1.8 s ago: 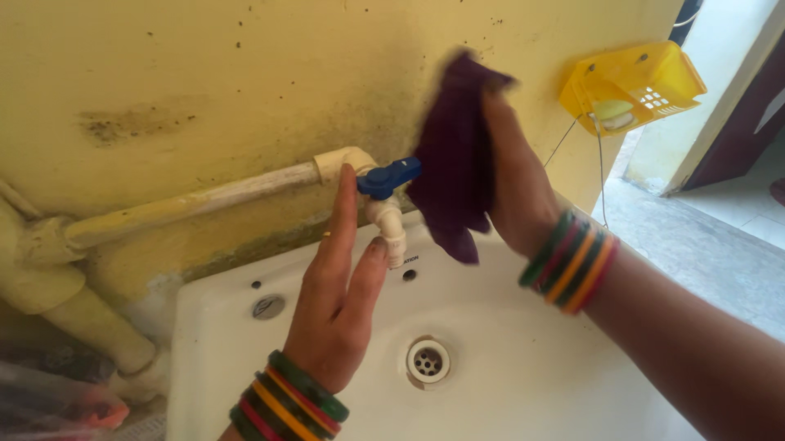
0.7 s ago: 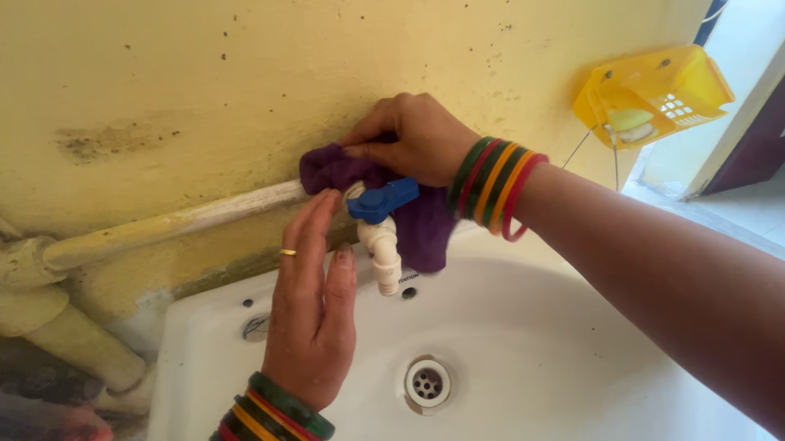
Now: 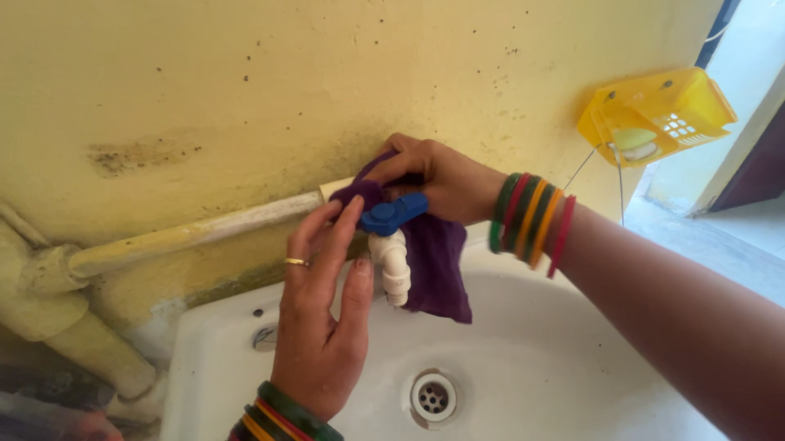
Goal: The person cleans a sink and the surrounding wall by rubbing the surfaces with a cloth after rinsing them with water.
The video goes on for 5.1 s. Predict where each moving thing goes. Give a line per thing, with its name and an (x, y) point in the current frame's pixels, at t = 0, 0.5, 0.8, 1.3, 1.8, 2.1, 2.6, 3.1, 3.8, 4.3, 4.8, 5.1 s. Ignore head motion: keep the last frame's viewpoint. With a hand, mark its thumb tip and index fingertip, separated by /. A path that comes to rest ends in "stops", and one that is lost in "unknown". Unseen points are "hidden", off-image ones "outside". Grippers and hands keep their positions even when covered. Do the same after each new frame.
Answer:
purple cloth: (423, 245) (400, 263) (386, 321) (228, 121) (328, 169) (336, 181) (167, 254) (242, 194) (136, 302) (298, 208) (167, 287) (159, 312)
left hand: (362, 265)/(351, 201) (377, 274)/(360, 218) (350, 268)/(364, 260) (282, 170)/(162, 108) (342, 234)/(345, 163) (343, 222)/(330, 174) (144, 263)/(157, 223) (323, 233)/(312, 182) (128, 271)/(136, 241) (339, 211)/(359, 165) (154, 269)/(162, 229) (137, 289)/(146, 243)
right hand: (391, 201)/(364, 192) (380, 219)/(369, 199) (402, 229)/(366, 249) (429, 220)/(387, 227) (430, 223)/(385, 227) (426, 228)/(388, 224) (419, 237)/(374, 247) (410, 245)/(375, 262) (418, 247)/(383, 257) (423, 247)/(383, 259) (419, 250)/(382, 263) (422, 271)/(381, 276)

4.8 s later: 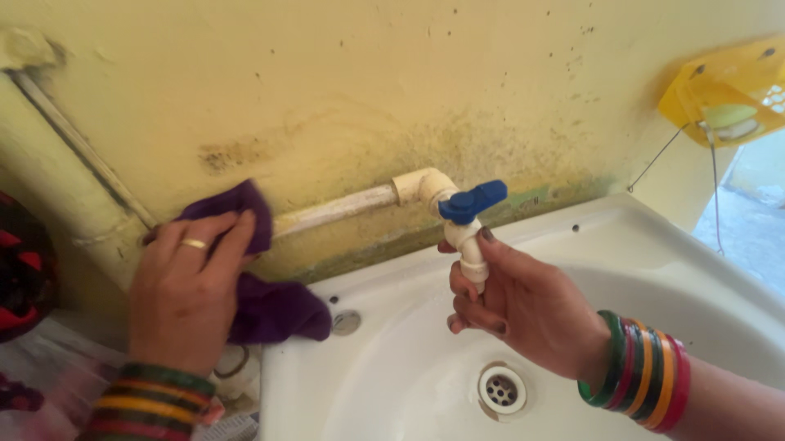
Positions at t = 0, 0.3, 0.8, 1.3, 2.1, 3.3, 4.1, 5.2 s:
purple cloth: (255, 269) (249, 291) (317, 203) (214, 273) (389, 351) (313, 292) (488, 248) (327, 340)
left hand: (244, 253)/(250, 218) (231, 270)/(237, 230) (366, 226)/(373, 185) (238, 282)/(231, 265) (291, 416)/(279, 369) (327, 436)/(283, 375) outside/(309, 382) outside/(190, 417)
right hand: (485, 239)/(447, 251) (486, 259)/(444, 263) unknown

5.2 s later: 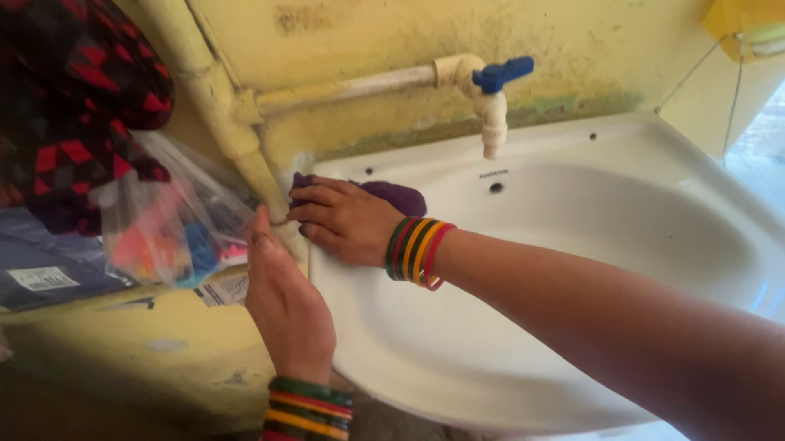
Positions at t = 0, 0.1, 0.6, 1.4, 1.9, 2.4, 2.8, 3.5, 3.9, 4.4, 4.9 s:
purple cloth: (365, 198) (366, 209) (330, 290) (359, 278) (513, 358) (709, 317) (686, 233) (693, 200) (660, 146) (636, 119) (569, 158)
left hand: (270, 242)/(265, 212) (265, 241)/(263, 212) (245, 240)/(258, 198) (212, 267)/(257, 195) (319, 270)/(333, 226) (310, 230)/(328, 213) (341, 251)/(332, 218) (366, 286)/(339, 241) (347, 297)/(321, 251) (352, 287)/(330, 244) (360, 284)/(340, 240)
right hand: (309, 234)/(295, 217) (307, 245)/(291, 228) (363, 347)/(320, 314) (334, 355)/(336, 286) (475, 421)/(463, 371) (725, 379)/(683, 348) (760, 264)/(710, 257) (722, 232)/(684, 220) (663, 178)/(629, 160) (628, 149)/(636, 113) (467, 176)/(507, 123)

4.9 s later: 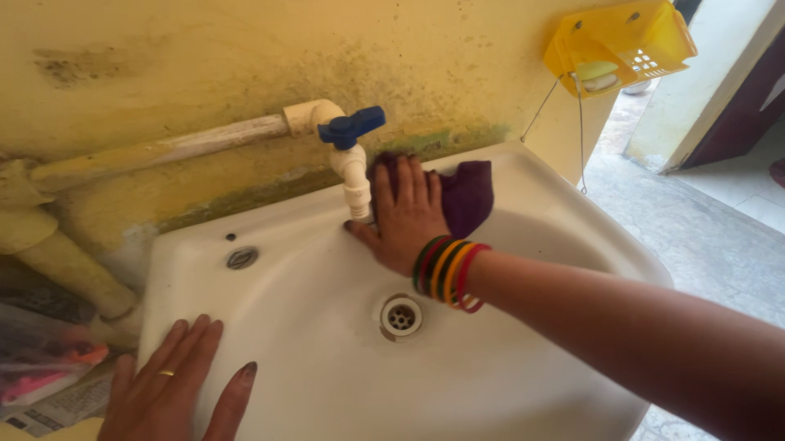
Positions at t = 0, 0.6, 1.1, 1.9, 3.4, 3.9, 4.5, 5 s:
purple cloth: (448, 196) (338, 222) (253, 328) (305, 275) (355, 416) (452, 329) (390, 315) (300, 401)
left hand: (239, 377)/(209, 325) (214, 353)/(174, 294) (184, 361)/(164, 301) (189, 364)/(188, 305) (212, 348)/(207, 307) (200, 359)/(203, 316) (196, 351)/(180, 304) (202, 351)/(192, 311)
right hand: (351, 225)/(385, 165) (244, 286)/(264, 213) outside/(182, 338) (318, 339)/(302, 275) (361, 427)/(356, 412) (451, 300)/(446, 252) (386, 310)/(387, 265) (318, 417)/(278, 396)

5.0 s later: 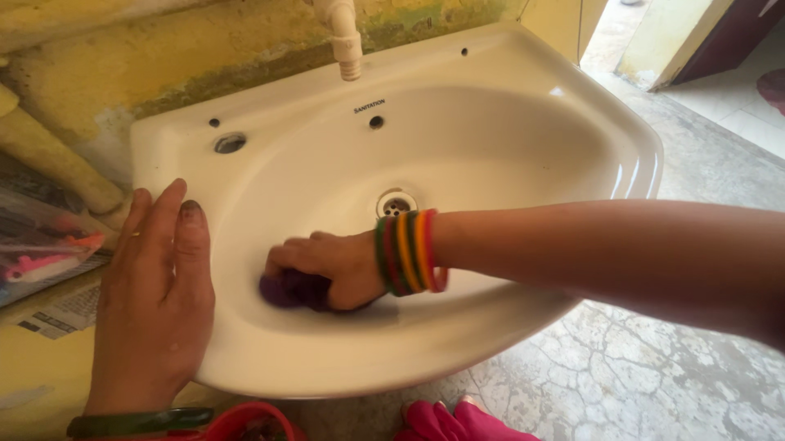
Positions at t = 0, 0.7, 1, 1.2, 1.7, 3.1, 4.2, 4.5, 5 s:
purple cloth: (298, 287) (455, 196) (304, 214) (291, 270) (467, 201) (407, 159) (399, 206) (377, 187) (398, 161)
left hand: (193, 215)/(179, 189) (190, 216)/(179, 190) (197, 217)/(186, 193) (219, 219)/(201, 193) (413, 233)/(380, 155) (355, 226)/(425, 124) (364, 176)/(365, 167) (375, 196)/(370, 186) (386, 207)/(369, 184)
right hand: (317, 300)/(277, 283) (443, 184)/(451, 151) (310, 234)/(314, 186) (315, 291)/(283, 235) (490, 194)/(423, 179) (412, 185)/(399, 179) (383, 216)/(393, 206) (394, 202)/(396, 194) (373, 164)/(359, 130)

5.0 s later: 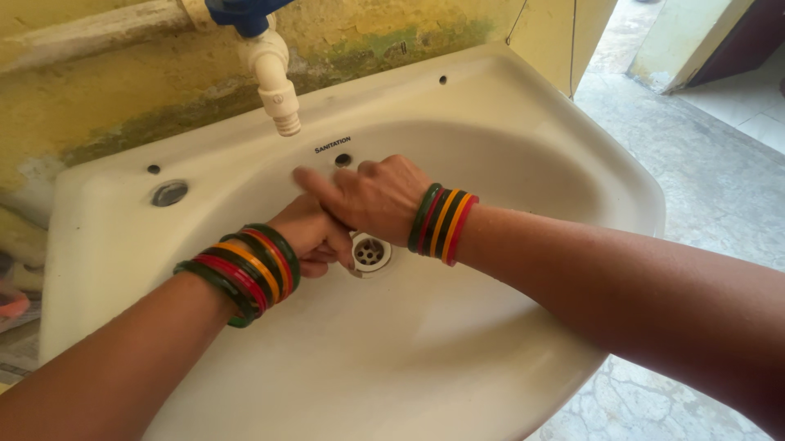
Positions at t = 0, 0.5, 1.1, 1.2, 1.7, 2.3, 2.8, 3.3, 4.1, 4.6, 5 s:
purple cloth: (365, 200) (389, 171) (376, 184) (374, 186) (363, 197) (364, 197) (363, 199) (363, 200) (351, 219) (536, 268) (391, 369)
left hand: (347, 257)/(326, 232) (340, 235)/(382, 156) (342, 212)/(336, 205) (347, 209)/(340, 201) (364, 206)/(361, 202) (363, 238)/(366, 225) (359, 240)/(366, 225) (378, 237)/(361, 228) (333, 180)/(322, 171) (157, 394)/(127, 341) (78, 389)/(63, 279)
right hand: (332, 208)/(313, 171) (377, 210)/(390, 207) (355, 263)/(378, 230) (362, 255)/(378, 244) (370, 206)/(365, 164) (371, 203)/(355, 159) (366, 204)/(352, 162) (369, 210)/(355, 160) (363, 172)/(354, 149) (581, 296)/(537, 248) outside/(398, 396)

